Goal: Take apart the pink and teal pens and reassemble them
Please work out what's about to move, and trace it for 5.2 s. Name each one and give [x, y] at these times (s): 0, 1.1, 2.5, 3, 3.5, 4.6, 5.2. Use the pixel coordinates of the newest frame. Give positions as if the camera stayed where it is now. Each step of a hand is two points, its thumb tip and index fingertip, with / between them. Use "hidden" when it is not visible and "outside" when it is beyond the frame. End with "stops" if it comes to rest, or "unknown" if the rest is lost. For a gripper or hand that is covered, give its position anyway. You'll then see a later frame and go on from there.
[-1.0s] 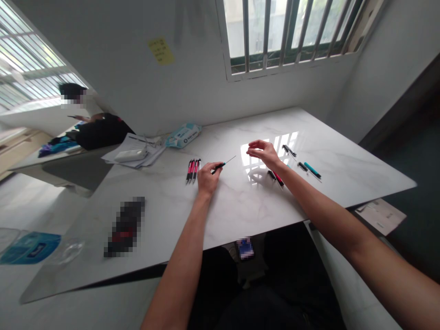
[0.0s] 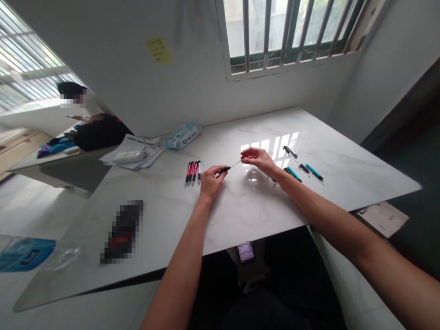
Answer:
black pen grip section: [225, 169] [245, 150] [242, 163] [241, 164] [236, 170] stops
right hand: [240, 162]/[241, 155] [247, 147]/[248, 147] [247, 165]/[243, 163] [246, 165]/[242, 163] [239, 168]/[240, 170] stops

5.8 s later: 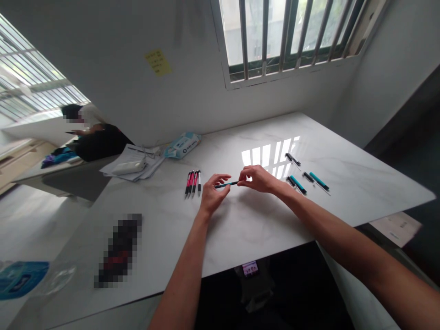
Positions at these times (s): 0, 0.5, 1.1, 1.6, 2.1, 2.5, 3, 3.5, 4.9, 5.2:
teal pen: [226, 185] [226, 189] [222, 184] [205, 179] stops
black pen grip section: [235, 182] [233, 186] [232, 185] [208, 185] [203, 187] stops
black pen grip section: [276, 188] [276, 188] [276, 188] [276, 188] [276, 188] [276, 188] [270, 174] [234, 172] [240, 177] [240, 178]
left hand: [229, 185]/[231, 178] [218, 176]/[222, 172] [184, 178]/[186, 174] [191, 183]/[190, 179] [190, 182]/[189, 177] [204, 176]/[206, 170] [242, 172]/[243, 171] [239, 174]/[238, 171] [243, 177]/[243, 176] [245, 178]/[244, 177]
right hand: [239, 184]/[241, 184] [237, 186]/[237, 187] [239, 188]/[231, 182] [210, 190]/[210, 184] [211, 193]/[206, 184] [282, 190]/[265, 174] [272, 182]/[262, 169] [266, 186]/[260, 177] [243, 175]/[244, 176] [245, 175]/[247, 178]

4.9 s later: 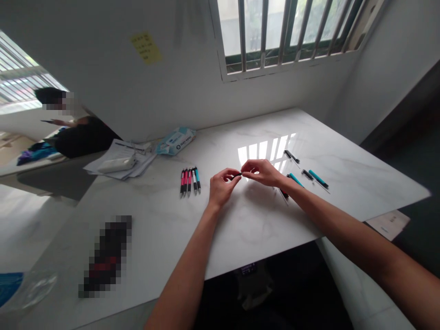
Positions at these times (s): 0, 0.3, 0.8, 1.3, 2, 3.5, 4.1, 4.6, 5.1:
pink pen: [285, 193] [285, 193] [285, 193] [285, 193] [285, 193] [236, 180] stops
black pen grip section: [237, 175] [237, 177] [236, 177] [229, 168] [235, 172] [233, 169] stops
left hand: [241, 176]/[241, 175] [243, 177]/[242, 176] [243, 176]/[240, 174] [235, 171]/[232, 165] [243, 176]/[240, 170] [240, 174]/[238, 170] [240, 174]/[237, 170] stops
right hand: [241, 174]/[242, 174] [243, 174]/[245, 177] [242, 175]/[246, 178] [271, 187]/[259, 161] [287, 196]/[268, 174] [271, 195]/[268, 190] [280, 194]/[278, 196] [248, 173]/[252, 172] [239, 172]/[238, 172]

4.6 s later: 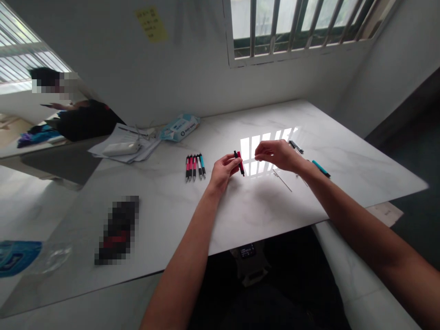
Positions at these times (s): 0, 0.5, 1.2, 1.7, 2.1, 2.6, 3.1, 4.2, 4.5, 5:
pink pen: [241, 164] [241, 161] [244, 162] [243, 161] [241, 158] [236, 162] [237, 166] [239, 165] [240, 166] [232, 160]
black pen grip section: [236, 155] [236, 154] [241, 158] [241, 161] [240, 157] [241, 157] [241, 160] [243, 160] [243, 159] [238, 156]
thin ink refill: [283, 182] [283, 182] [283, 182] [283, 182] [283, 182] [277, 176] [253, 147] [250, 141] [247, 144] [241, 149]
right hand: [253, 158]/[256, 158] [243, 158]/[242, 158] [246, 155]/[245, 154] [246, 158]/[245, 156] [261, 155]/[262, 155] [285, 180]/[286, 183] [264, 155]/[262, 153] [248, 154]/[249, 154] [245, 156]/[247, 155] [272, 176]/[272, 177]

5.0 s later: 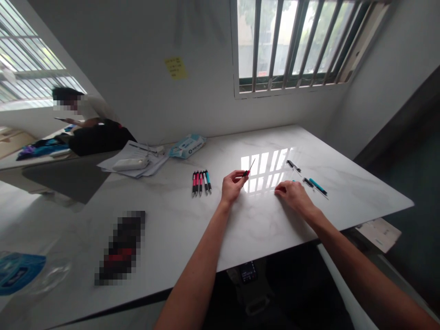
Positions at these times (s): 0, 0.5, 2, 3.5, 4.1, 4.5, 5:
pink pen: [243, 175] [236, 178] [242, 179] [234, 178] [240, 179] stops
black pen grip section: [245, 172] [237, 175] [247, 176] [259, 168] [250, 176] stops
left hand: [251, 175]/[247, 173] [240, 177]/[241, 174] [252, 178]/[249, 176] [236, 178]/[240, 176] [244, 178]/[247, 177] stops
right hand: [276, 191]/[275, 193] [257, 156]/[256, 155] [248, 176]/[249, 174] [257, 170]/[254, 169] [251, 174]/[249, 175] [253, 175]/[253, 176] [251, 175]/[254, 176]

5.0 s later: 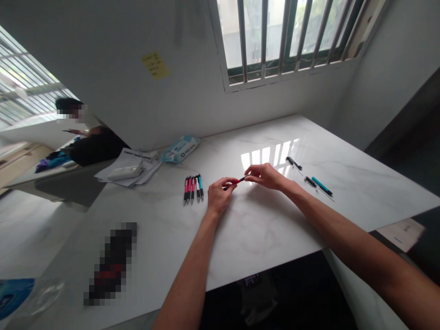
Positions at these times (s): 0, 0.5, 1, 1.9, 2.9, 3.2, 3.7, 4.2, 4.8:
pink pen: [234, 182] [235, 183] [235, 183] [233, 182] [206, 188] [204, 187] stops
black pen grip section: [242, 179] [243, 179] [243, 180] [242, 185] [208, 193] [205, 194] stops
left hand: [237, 184]/[239, 181] [237, 184]/[239, 182] [237, 184]/[239, 182] [190, 184]/[191, 178] [187, 193]/[188, 183] [186, 193]/[188, 184] [193, 186]/[194, 179] [225, 174]/[229, 168] [243, 170]/[248, 166]
right hand: [244, 179]/[248, 179] [245, 180]/[247, 180] [246, 179]/[247, 180] [247, 188]/[240, 184] [208, 197]/[205, 195] [202, 201]/[202, 197] [270, 162]/[257, 145] [296, 163]/[285, 145] [293, 160]/[283, 148]

